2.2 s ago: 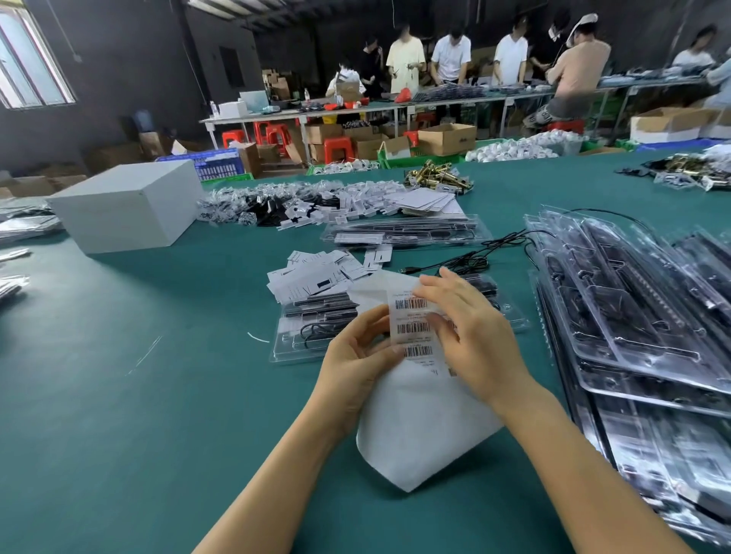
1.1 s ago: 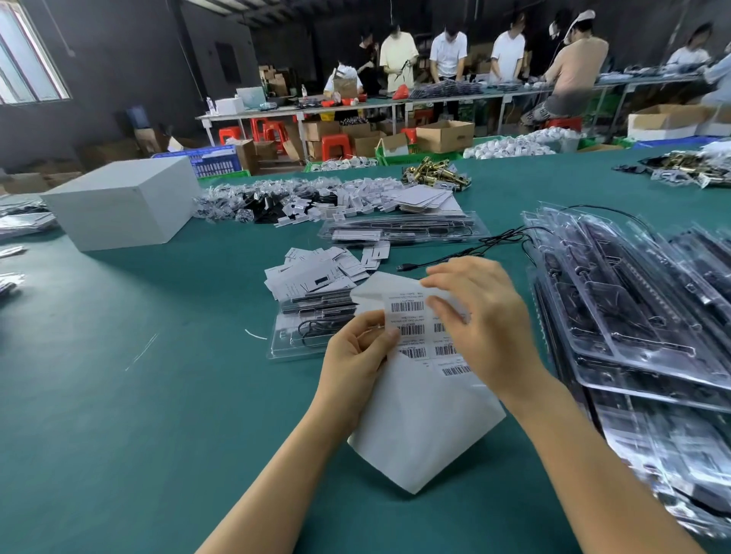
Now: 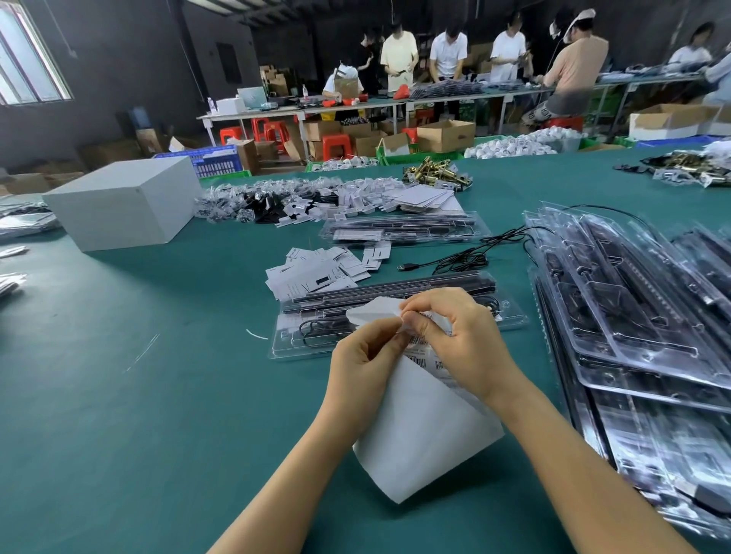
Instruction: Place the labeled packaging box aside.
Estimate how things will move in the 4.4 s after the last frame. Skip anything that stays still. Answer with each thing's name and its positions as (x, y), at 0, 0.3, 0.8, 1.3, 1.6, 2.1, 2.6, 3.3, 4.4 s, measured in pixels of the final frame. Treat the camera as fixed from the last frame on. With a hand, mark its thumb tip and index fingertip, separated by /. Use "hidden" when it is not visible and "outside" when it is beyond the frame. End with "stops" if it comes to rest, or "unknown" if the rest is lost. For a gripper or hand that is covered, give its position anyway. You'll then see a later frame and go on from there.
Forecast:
white barcode label backing sheet: (423, 406) (415, 392) (395, 339) (389, 352) (457, 349) (533, 322) (545, 357) stops
small barcode sticker: (411, 322) (424, 303) (447, 270) (480, 273) (514, 249) (428, 257) (436, 262) (373, 307) (323, 314)
left hand: (405, 332)/(417, 321) (399, 336)/(409, 326) (365, 324)/(367, 318) (351, 322)/(350, 309) (424, 347)/(436, 336) (531, 388)/(536, 375) (487, 407)/(500, 419) (360, 299)/(362, 302) (301, 320)/(298, 324)
right hand: (406, 317)/(403, 314) (420, 301)/(419, 310) (457, 275)/(454, 273) (471, 283)/(492, 268) (517, 249)/(517, 250) (455, 259)/(430, 257) (462, 271)/(437, 269) (403, 299)/(377, 313) (327, 310)/(336, 300)

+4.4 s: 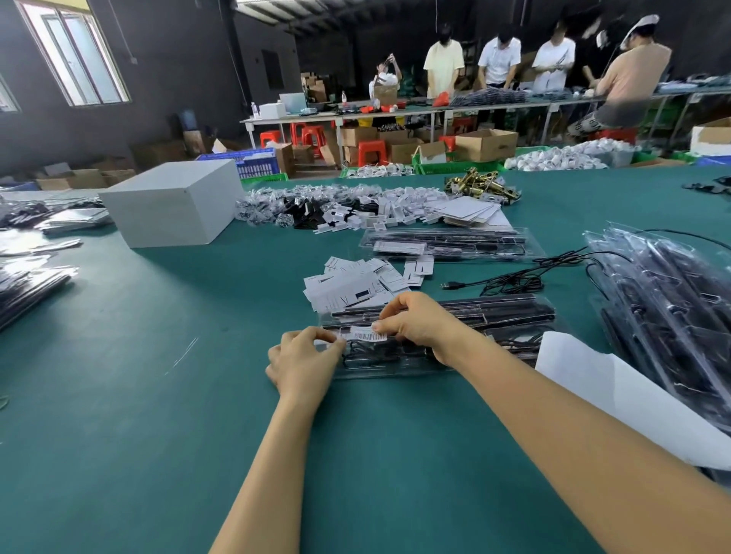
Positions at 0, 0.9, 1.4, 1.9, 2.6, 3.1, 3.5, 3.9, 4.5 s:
small barcode sticker: (365, 334) (357, 349) (356, 350) (361, 351) (362, 350) (362, 350) (361, 348) (363, 334) (365, 325)
clear plastic package with black parts: (448, 329) (447, 335) (445, 335) (445, 336) (448, 333) (435, 337) (433, 336) (438, 332) (437, 319)
left hand: (341, 336)/(338, 341) (347, 340)/(345, 349) (346, 342)/(344, 350) (343, 342)/(339, 350) (337, 338)/(333, 342) (321, 340)/(330, 336) (319, 339)/(325, 331) (326, 330)/(313, 317) (341, 322)/(333, 317)
right hand: (370, 329)/(380, 320) (355, 347)/(366, 341) (357, 347)/(368, 340) (373, 337)/(381, 330) (396, 335)/(391, 325) (461, 303)/(471, 294) (493, 323)/(549, 315) (505, 322)/(563, 329) (509, 318)/(558, 325)

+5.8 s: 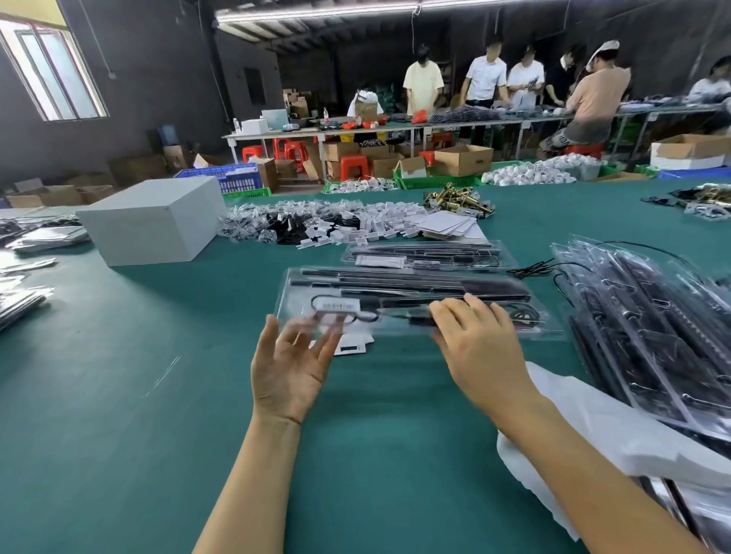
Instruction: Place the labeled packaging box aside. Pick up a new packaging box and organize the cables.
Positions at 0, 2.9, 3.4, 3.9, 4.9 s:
white barcode label backing sheet: (600, 432) hidden hidden (555, 407) (596, 376)
small barcode sticker: (337, 306) (400, 250) stops
clear plastic package with black parts: (413, 302) (450, 248) stops
clear plastic package with black parts: (645, 322) (645, 322) (670, 337) (574, 286) (352, 313)
left hand: (289, 309)/(312, 320) (723, 329)/(630, 353) (673, 361)/(629, 361) (549, 301)/(555, 298) (420, 360)/(401, 354)

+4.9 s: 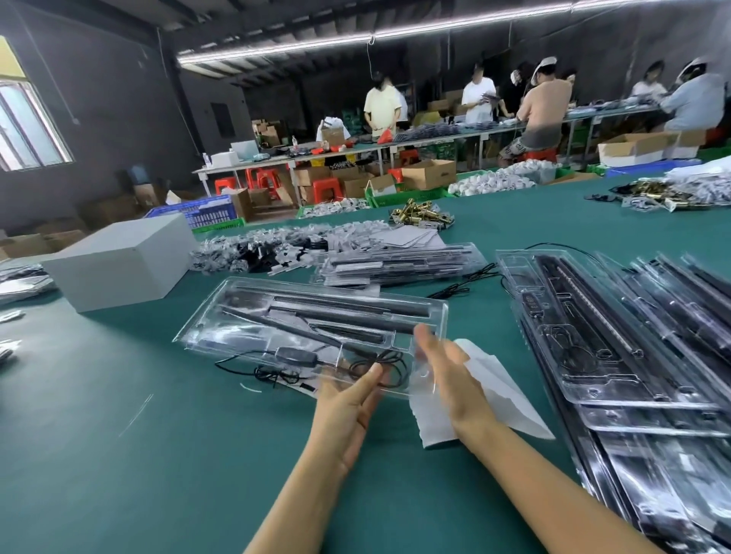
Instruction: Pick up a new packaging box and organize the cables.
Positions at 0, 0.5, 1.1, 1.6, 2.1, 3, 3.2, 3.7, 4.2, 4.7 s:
clear plastic package with black parts: (318, 331) (323, 319) (360, 317) (427, 318) (421, 310) (389, 340) stops
black USB cable: (265, 371) (261, 375) (255, 390) (272, 378) (267, 378) (272, 394) (355, 430) (372, 418) (321, 420) (336, 409)
left hand: (378, 368)/(363, 364) (331, 345)/(338, 350) (306, 352)/(296, 346) (297, 345)/(314, 346) (268, 363)/(291, 354) (233, 339)/(251, 332) (344, 355)/(364, 361) (345, 369)/(356, 372) (330, 354)/(347, 363) (353, 382)/(356, 372)
right hand: (418, 323)/(412, 335) (432, 328)/(433, 325) (490, 296)/(459, 304) (419, 332)/(412, 338) (421, 324)/(416, 330) (415, 345)/(417, 345) (434, 345)/(436, 350) (442, 345)/(448, 306) (407, 362)/(407, 364) (437, 341)/(435, 344)

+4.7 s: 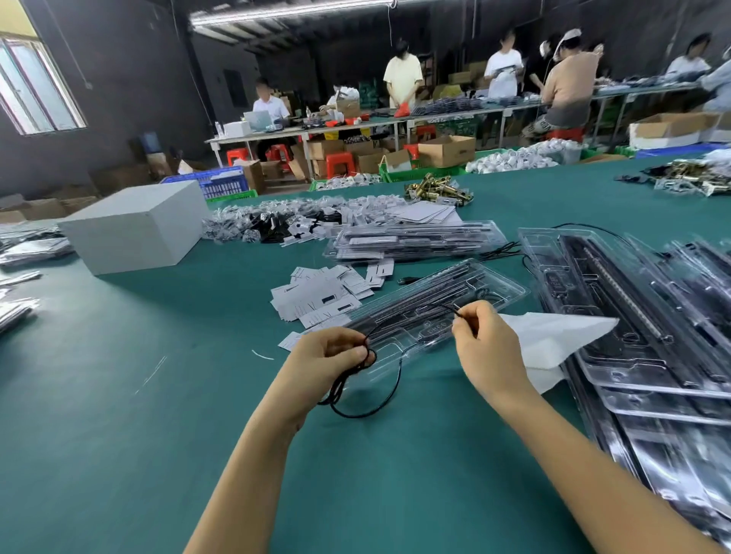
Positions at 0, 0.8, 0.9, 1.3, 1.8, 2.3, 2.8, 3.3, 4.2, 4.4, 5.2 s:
black USB cable: (348, 379) (394, 377) (393, 377) (394, 372) (394, 363) (395, 359) (395, 360) (392, 356) (352, 338) (352, 340) (379, 356)
left hand: (366, 353)/(370, 344) (399, 365)/(417, 352) (401, 370)/(416, 354) (397, 368)/(410, 347) (398, 357)/(408, 337) (396, 348)/(403, 333) (395, 346)/(395, 332) (395, 345)/(403, 334) (352, 323)/(357, 312) (353, 327)/(357, 314) (384, 351)/(393, 341)
right hand: (454, 317)/(452, 319) (423, 320)/(431, 328) (424, 320)/(429, 328) (426, 322)/(422, 318) (423, 327)/(418, 321) (408, 343)/(400, 328) (410, 351)/(401, 343) (412, 364)/(395, 331) (391, 363)/(384, 360) (383, 373)/(373, 367) (403, 357)/(404, 341)

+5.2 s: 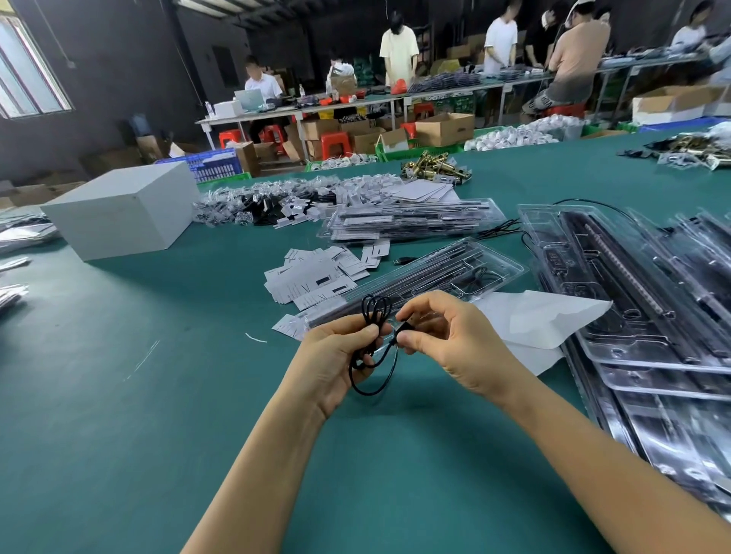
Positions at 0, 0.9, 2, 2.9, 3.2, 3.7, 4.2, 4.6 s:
black USB cable: (373, 337) (384, 353) (405, 315) (388, 341) (388, 342) (410, 353) stops
left hand: (379, 332)/(388, 321) (390, 346)/(399, 343) (374, 321)/(380, 321) (380, 332)/(375, 336) (383, 329)/(377, 327) (411, 359)/(415, 336) (404, 351)/(407, 329) (393, 347)/(395, 348)
right hand: (398, 337)/(399, 320) (399, 342)/(379, 311) (426, 321)/(419, 317) (393, 348)/(388, 340) (395, 350)/(396, 345) (407, 355)/(404, 353) (408, 360)/(412, 349) (412, 356)/(411, 343)

